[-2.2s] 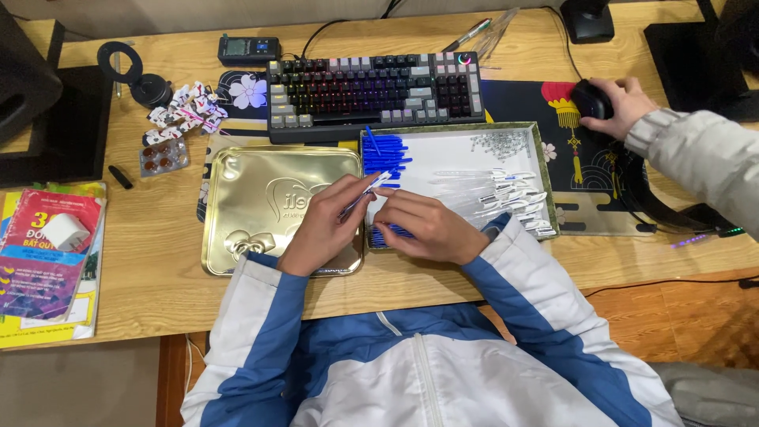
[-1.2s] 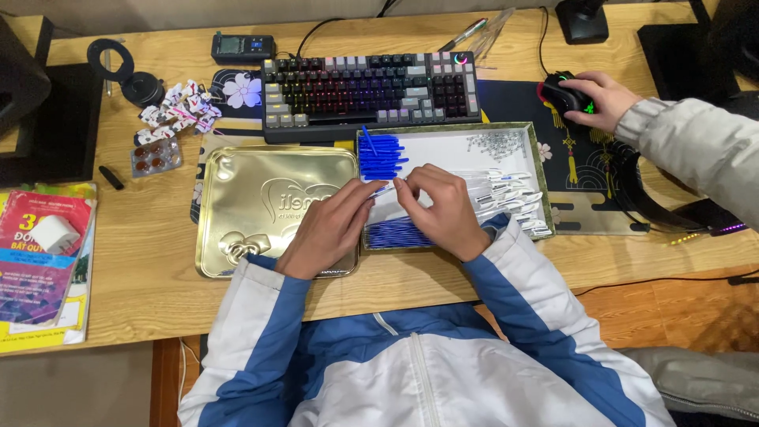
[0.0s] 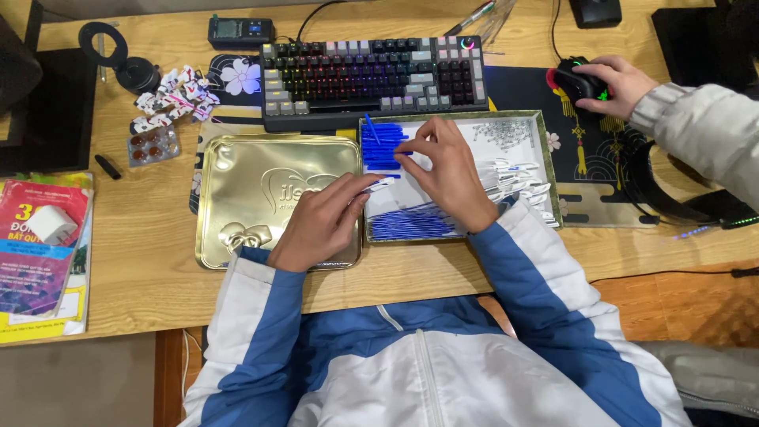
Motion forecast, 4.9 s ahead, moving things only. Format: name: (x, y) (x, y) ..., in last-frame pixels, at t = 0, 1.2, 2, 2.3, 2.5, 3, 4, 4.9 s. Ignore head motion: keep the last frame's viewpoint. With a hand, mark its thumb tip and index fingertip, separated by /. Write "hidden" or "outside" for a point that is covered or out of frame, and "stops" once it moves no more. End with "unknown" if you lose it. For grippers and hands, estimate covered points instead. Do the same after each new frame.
clear pen barrel with white clip: (365, 191) (371, 201) (359, 185) (358, 181) (360, 184) (351, 187) hidden (364, 197)
thin blue ink refill: hidden hidden hidden hidden (387, 172) (417, 155) (400, 209) hidden
left hand: (368, 194)/(389, 177) (377, 200)/(396, 187) (356, 186)/(371, 187) (354, 182)/(370, 178) (357, 194)/(392, 168) (351, 199)/(381, 169) (360, 192)/(373, 174) (354, 185)/(359, 156)
right hand: (397, 153)/(398, 151) (380, 125)/(376, 125) (386, 186)/(379, 184) (393, 181)/(391, 183) (403, 167)/(397, 170) (447, 137)/(443, 145) (414, 202)/(407, 203) (388, 192)/(389, 195)

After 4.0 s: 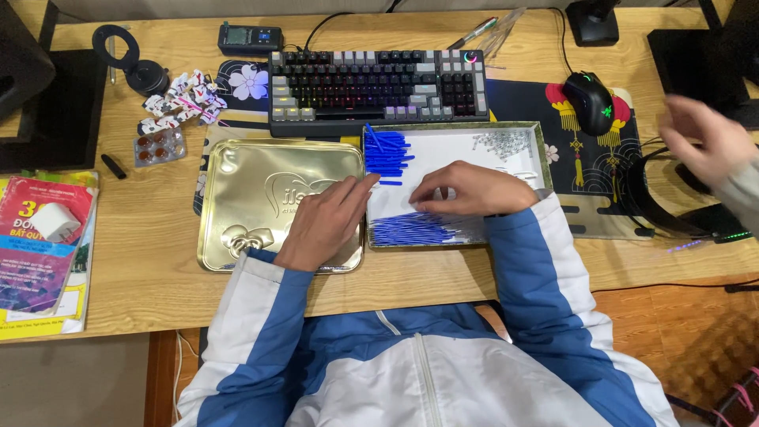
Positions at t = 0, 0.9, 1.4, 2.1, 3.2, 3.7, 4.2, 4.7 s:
clear pen barrel with white clip: hidden (369, 202) (363, 211) (366, 210) (366, 212) (365, 212) (385, 178) (391, 179)
left hand: (365, 197)/(378, 180) (359, 190)/(365, 161) (319, 121)/(311, 93) (345, 128)/(338, 100) (337, 127)/(327, 103) (334, 138)/(324, 115) (376, 181)/(390, 169) (376, 178)/(384, 177)
right hand: (418, 208)/(410, 209) (393, 198)/(394, 201) (398, 207)/(392, 201) (399, 202)/(397, 206) (396, 202)/(396, 207) (397, 203)/(395, 207) (403, 178)/(396, 173) (407, 187)/(402, 187)

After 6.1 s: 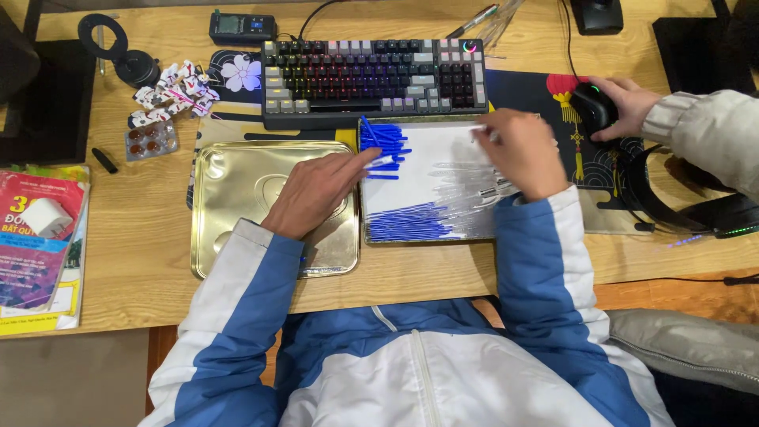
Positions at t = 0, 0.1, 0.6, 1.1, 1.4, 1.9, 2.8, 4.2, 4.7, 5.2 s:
clear pen barrel with white clip: hidden hidden (420, 185) (484, 188) (481, 184) (471, 161) (454, 158) hidden hidden hidden
left hand: (361, 171)/(380, 150) (366, 177)/(378, 163) (371, 183)/(380, 167) (353, 166)/(365, 150) (352, 167)/(367, 145) (347, 168)/(366, 155) (297, 125)/(290, 99) (321, 112)/(305, 77) (307, 107)/(293, 78) (324, 117)/(312, 79)
right hand: (479, 135)/(475, 125) (439, 153)/(429, 140) (425, 185)/(413, 180) (518, 186)/(504, 183) (519, 185)/(505, 183) (506, 165)/(504, 170) (457, 159)/(450, 160) (377, 116)/(373, 86) stops

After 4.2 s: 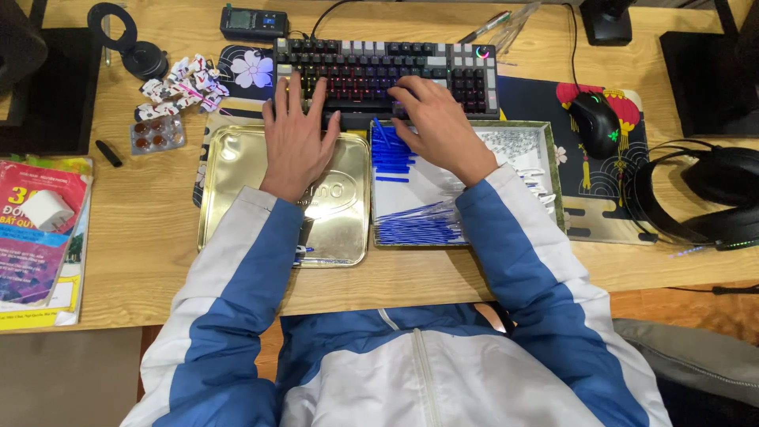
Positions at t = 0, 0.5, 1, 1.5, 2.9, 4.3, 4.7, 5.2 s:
left hand: (336, 113)/(322, 77) (323, 108)/(310, 78) (339, 119)/(329, 80) (335, 114)/(324, 81) (304, 103)/(293, 78) stops
right hand: (393, 120)/(390, 90) (395, 118)/(396, 86) (391, 120)/(391, 90) (377, 108)/(381, 80) (380, 105)/(384, 73) (387, 127)/(391, 97) (387, 128)/(390, 96) (388, 163)/(391, 148)

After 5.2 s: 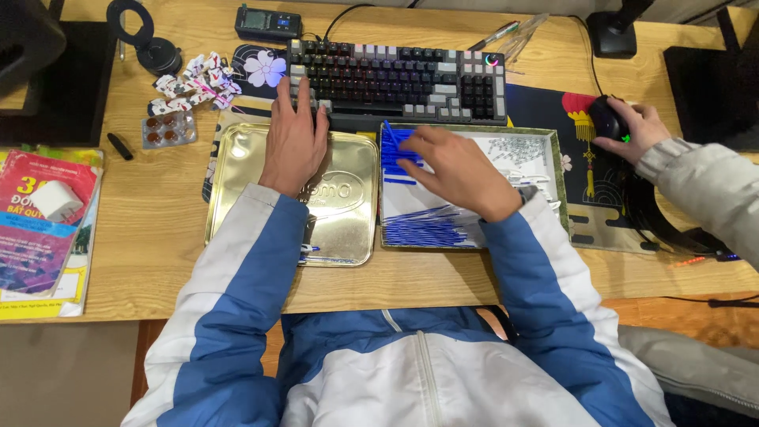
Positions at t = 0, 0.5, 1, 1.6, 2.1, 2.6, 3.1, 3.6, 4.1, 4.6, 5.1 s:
left hand: (321, 108)/(306, 78) (321, 107)/(308, 79) (322, 108)/(307, 79) (322, 108)/(307, 79) (322, 108)/(306, 79) (324, 107)/(309, 80) (340, 114)/(332, 72) (346, 116)/(337, 83) stops
right hand: (400, 164)/(403, 149) (404, 192)/(407, 188) (405, 202)/(407, 193) (406, 202)/(408, 193) (409, 206)/(410, 196) (407, 195)/(412, 193) (384, 111)/(388, 97) (392, 101)/(399, 73) (393, 102)/(399, 73) (396, 108)/(401, 81) (402, 191)/(409, 193)

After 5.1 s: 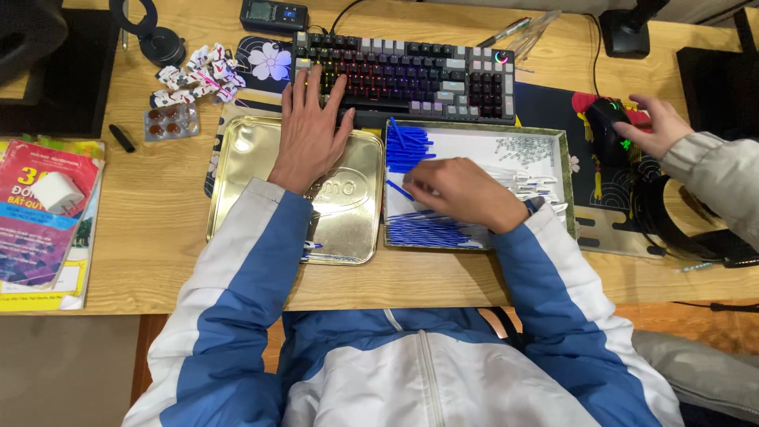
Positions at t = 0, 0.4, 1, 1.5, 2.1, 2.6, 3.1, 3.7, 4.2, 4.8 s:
right hand: (407, 189)/(414, 191) (403, 199)/(406, 201) stops

